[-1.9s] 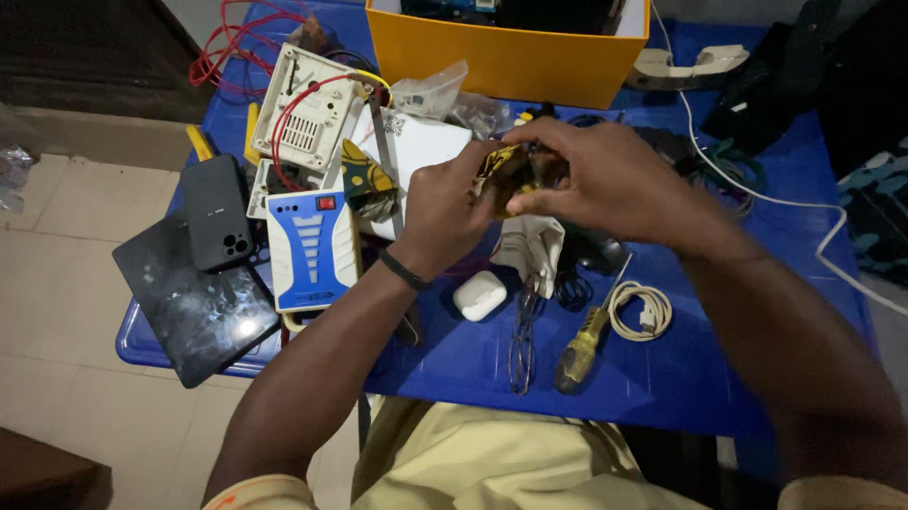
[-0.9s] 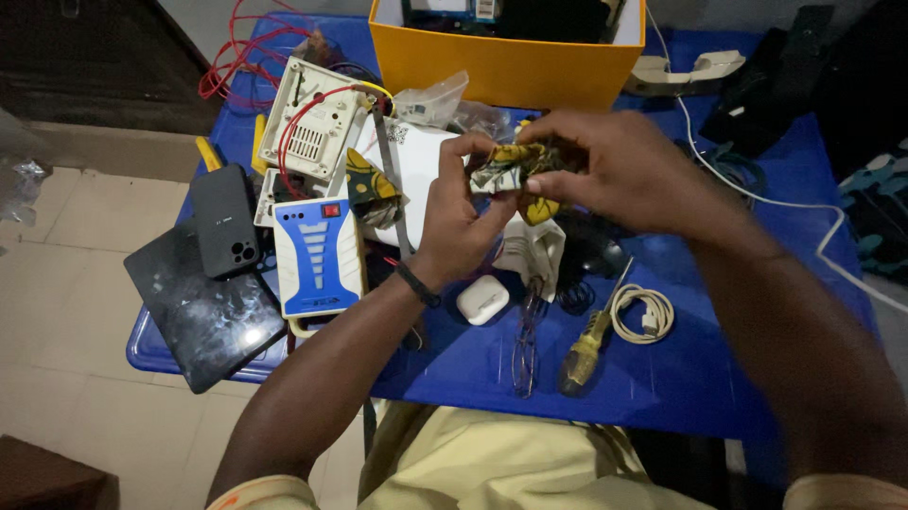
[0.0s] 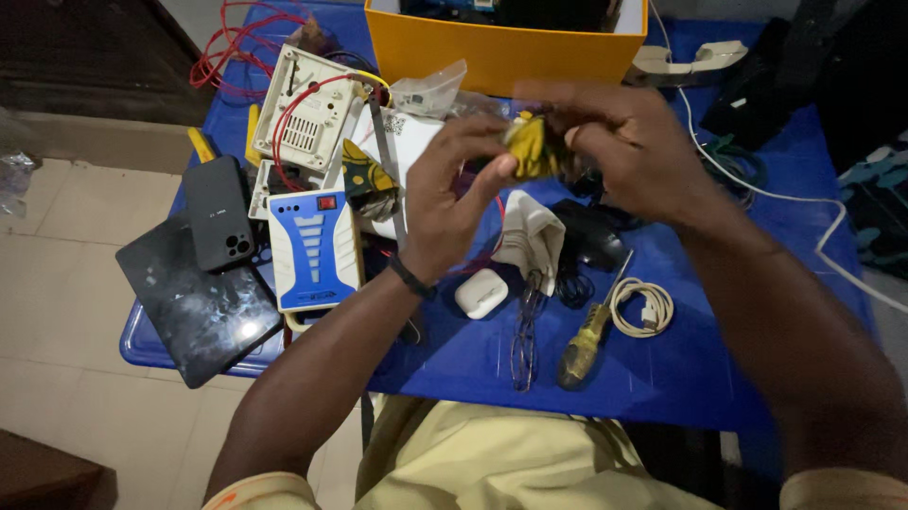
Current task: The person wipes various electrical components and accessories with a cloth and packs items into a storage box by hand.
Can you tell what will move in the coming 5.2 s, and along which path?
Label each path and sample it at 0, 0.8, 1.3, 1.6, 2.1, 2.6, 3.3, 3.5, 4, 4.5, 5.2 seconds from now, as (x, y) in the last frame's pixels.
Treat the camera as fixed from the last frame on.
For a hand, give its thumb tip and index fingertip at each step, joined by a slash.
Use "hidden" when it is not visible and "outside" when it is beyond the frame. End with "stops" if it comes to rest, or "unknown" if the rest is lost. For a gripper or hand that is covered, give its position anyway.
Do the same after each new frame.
yellow and green patterned cloth: (536, 147) (517, 152) (511, 144) (526, 165) (514, 200) (516, 194) (516, 194) (516, 194) (516, 194) (516, 194) (528, 193)
folded white cloth: (531, 238) (528, 238) (551, 212) (603, 206) (655, 219) (712, 270) (811, 278) (834, 278) (844, 256) (859, 241) (853, 259)
left hand: (510, 166)/(504, 149) (509, 164)/(479, 121) (495, 160)/(474, 123) (514, 168)/(508, 137) (528, 216)/(526, 169) (682, 266)/(668, 231) (749, 255)/(763, 260) (803, 268)/(793, 266) (799, 275)/(814, 244) (808, 254)/(850, 237) (640, 190)/(657, 170)
right hand: (576, 133)/(528, 93) (552, 233)/(546, 215) (563, 196)/(548, 186) (608, 190)/(612, 175) (666, 198)/(667, 180) (725, 255)/(737, 195) (884, 275)/(875, 269) (889, 271)/(871, 266) (876, 259)/(873, 243) (899, 247)/(886, 225) (717, 278)/(719, 256)

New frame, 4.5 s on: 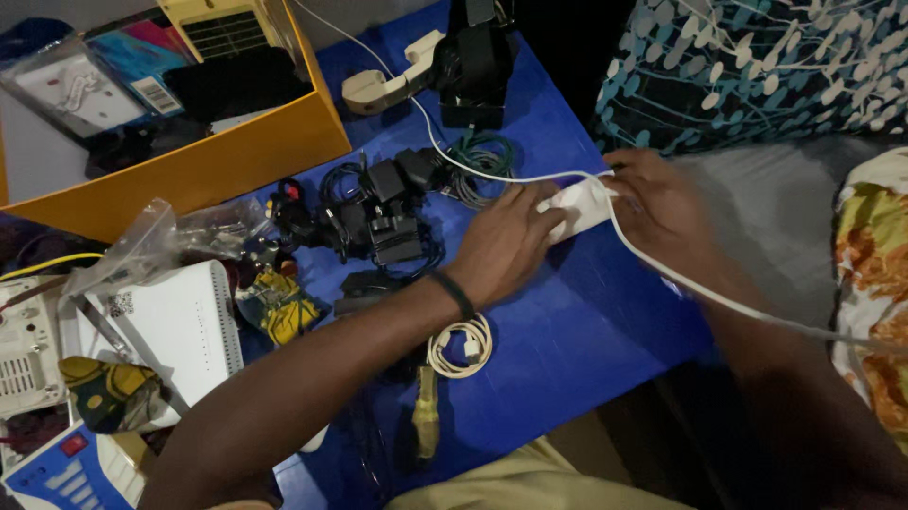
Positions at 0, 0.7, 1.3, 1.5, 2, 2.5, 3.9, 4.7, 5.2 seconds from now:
yellow and green patterned cloth: (278, 307) (290, 298) (300, 290) (303, 285) (276, 275) (261, 260) (329, 238) (287, 267) (242, 254)
folded white cloth: (579, 207) (548, 258) stops
clear zip bag with beige component: (133, 251) (133, 251) (133, 251) (133, 251) (133, 251) (133, 251) (133, 251) (137, 250) (158, 230)
left hand: (550, 235)/(570, 207) (355, 274)/(358, 250) (241, 304)/(254, 268) (244, 296)/(232, 235) (229, 301)/(202, 261) (217, 336)/(197, 300) outside (97, 328)/(75, 323) (205, 331)/(168, 294)
right hand: (609, 198)/(592, 182) (464, 322)/(458, 299) (322, 330)/(282, 281) (326, 290)/(309, 283) (277, 295)/(273, 264) (235, 289)/(217, 270) (307, 251)/(287, 234) (229, 308)/(264, 286) (170, 256)/(133, 223)

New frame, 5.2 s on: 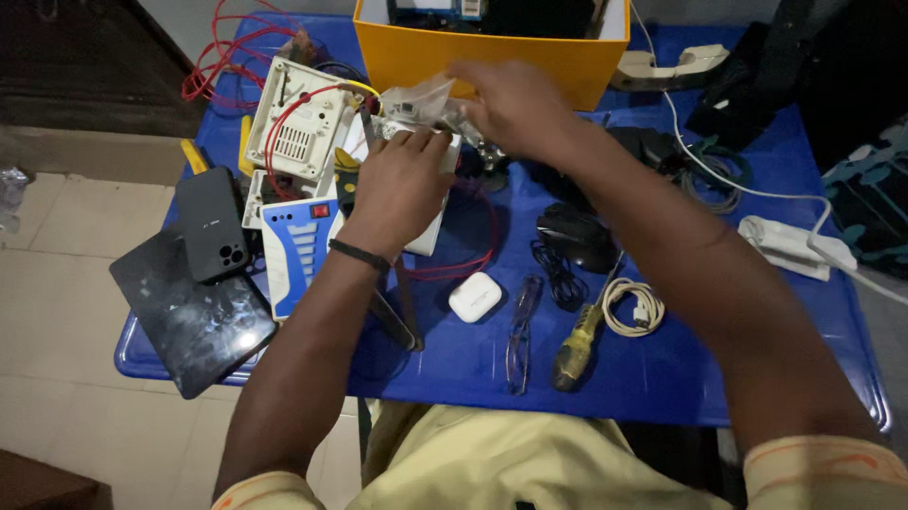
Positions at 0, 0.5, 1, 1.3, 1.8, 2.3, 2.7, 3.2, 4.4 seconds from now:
yellow and green patterned cloth: (496, 141) (462, 119) (544, 119) (572, 128) (609, 120) (626, 126) (625, 139) (624, 149) (605, 113)
clear zip bag with beige component: (420, 99) (412, 91) (488, 110) (506, 136) (519, 144) (542, 150) (547, 153) (545, 169) (542, 164)
left hand: (447, 183)/(445, 138) (448, 178)/(433, 122) (458, 165)/(433, 90) (506, 184)/(490, 125) (492, 161)/(503, 141) (517, 183)/(513, 151) (521, 190)/(507, 155) (526, 201)/(511, 158) (513, 173)/(525, 152)
right hand: (463, 109)/(455, 70) (439, 97)/(442, 82) (510, 88)/(519, 76) (533, 105)/(540, 97) (559, 102)/(588, 79) (580, 94)/(591, 100) (578, 110)/(590, 108) (573, 140)/(580, 130) (616, 67)/(594, 48)

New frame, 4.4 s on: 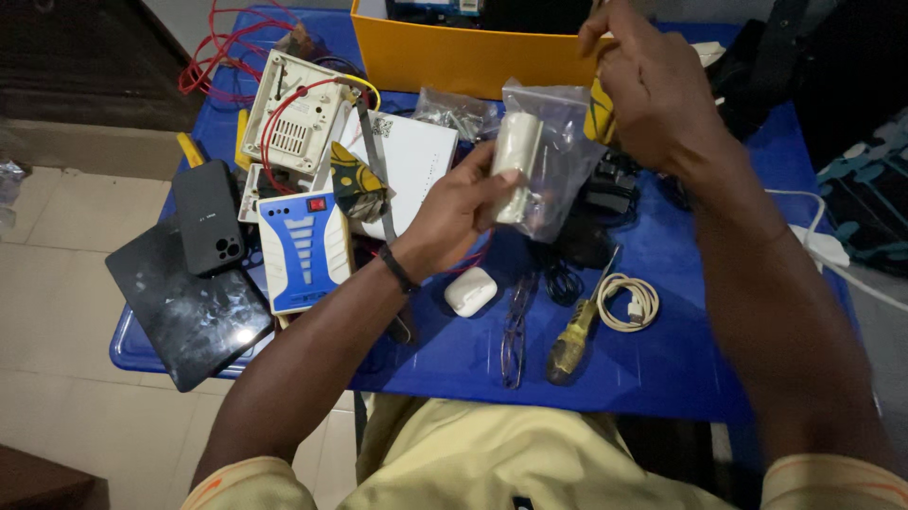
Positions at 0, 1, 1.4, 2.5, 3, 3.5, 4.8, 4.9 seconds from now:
yellow and green patterned cloth: (602, 108) (516, 147) (498, 168) (499, 165) (512, 119) (522, 104) (497, 157) (490, 149)
clear zip bag with beige component: (539, 159) (508, 146) (523, 126) (530, 126) (520, 168) (526, 169) (502, 155) (503, 151)
left hand: (510, 167)/(522, 146) (518, 191)/(506, 121) (518, 193)/(505, 124) (526, 193)/(517, 131) (515, 201)/(505, 125) (503, 214)/(503, 131) (452, 148)/(489, 102) (454, 148)/(490, 103)
right hand: (612, 61)/(591, 42) (542, 154)/(504, 144) (531, 190)/(493, 178) (523, 195)/(500, 168) (549, 153)/(515, 120) (541, 133)/(524, 99) (507, 187)/(494, 161) (516, 184)/(488, 149)

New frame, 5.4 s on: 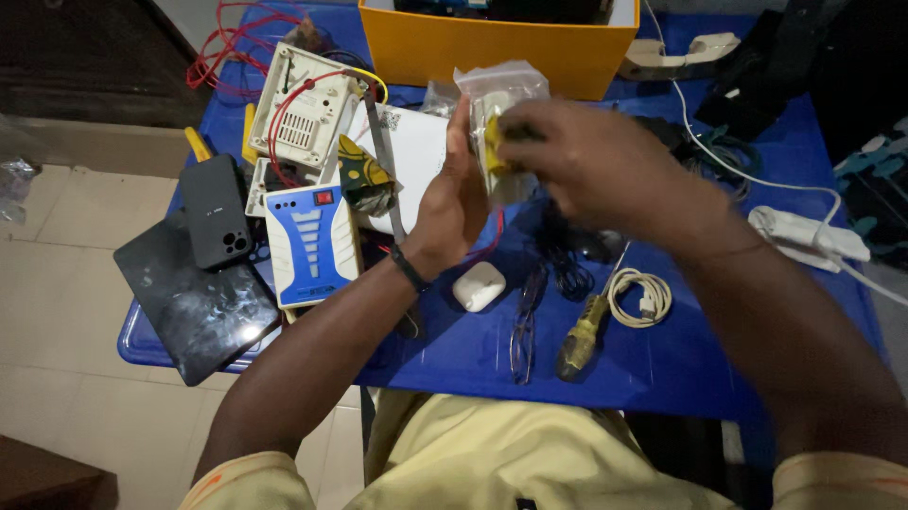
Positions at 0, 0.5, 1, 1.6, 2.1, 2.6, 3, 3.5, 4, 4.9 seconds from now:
yellow and green patterned cloth: (501, 144) (491, 180) (501, 148) (498, 158) (505, 135) (493, 179) (495, 180) (493, 187) (484, 190) (498, 155)
left hand: (444, 138)/(476, 90) (441, 138)/(468, 88) (464, 144)/(478, 94) (467, 145)/(473, 99) (463, 137)/(479, 89) (456, 136)/(487, 92) (461, 138)/(486, 92) (461, 139)/(485, 93) (449, 136)/(473, 91) (456, 142)/(472, 93)
right hand: (541, 173)/(503, 153) (511, 215)/(497, 196) (515, 180)/(502, 154) (515, 193)/(502, 162) (532, 179)/(494, 139) (525, 206)/(505, 193) (515, 207)/(502, 189) (513, 211)/(500, 186) (505, 221)/(490, 202) (510, 185)/(488, 144)

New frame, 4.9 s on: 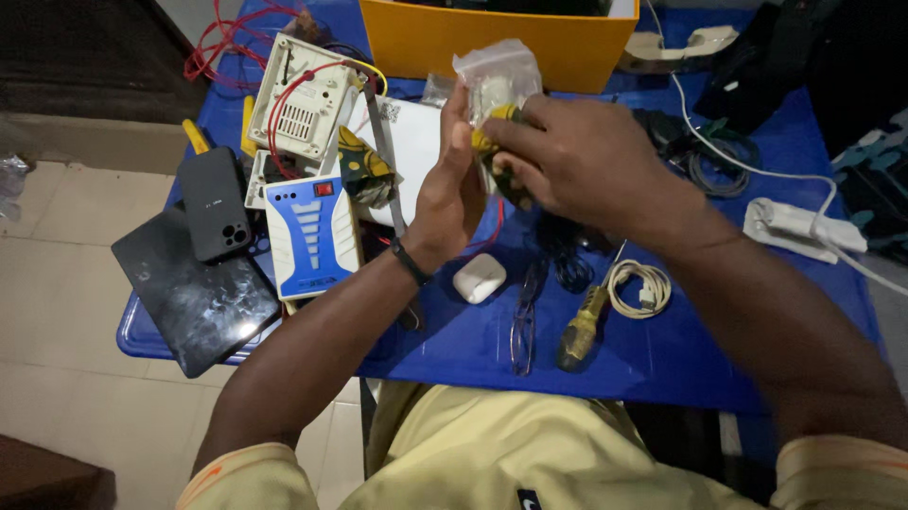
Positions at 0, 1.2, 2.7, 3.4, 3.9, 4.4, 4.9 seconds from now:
yellow and green patterned cloth: (498, 142) (497, 129) (488, 130) (510, 97) (542, 64) (486, 110) (467, 150)
clear zip bag with beige component: (499, 106) (511, 115) (504, 113) (504, 141) (498, 130) (509, 144) (518, 137)
left hand: (456, 128)/(472, 80) (443, 120)/(483, 79) (450, 114)/(483, 95) (464, 121)/(500, 101) (470, 123)/(490, 98) (499, 164)/(496, 124) (499, 178)/(496, 140)
right hand: (510, 171)/(488, 130) (519, 162)/(493, 134) (505, 166)/(487, 127) (524, 112)/(517, 73) (554, 82)/(557, 44) (507, 146)/(489, 106) (500, 179)/(472, 152)

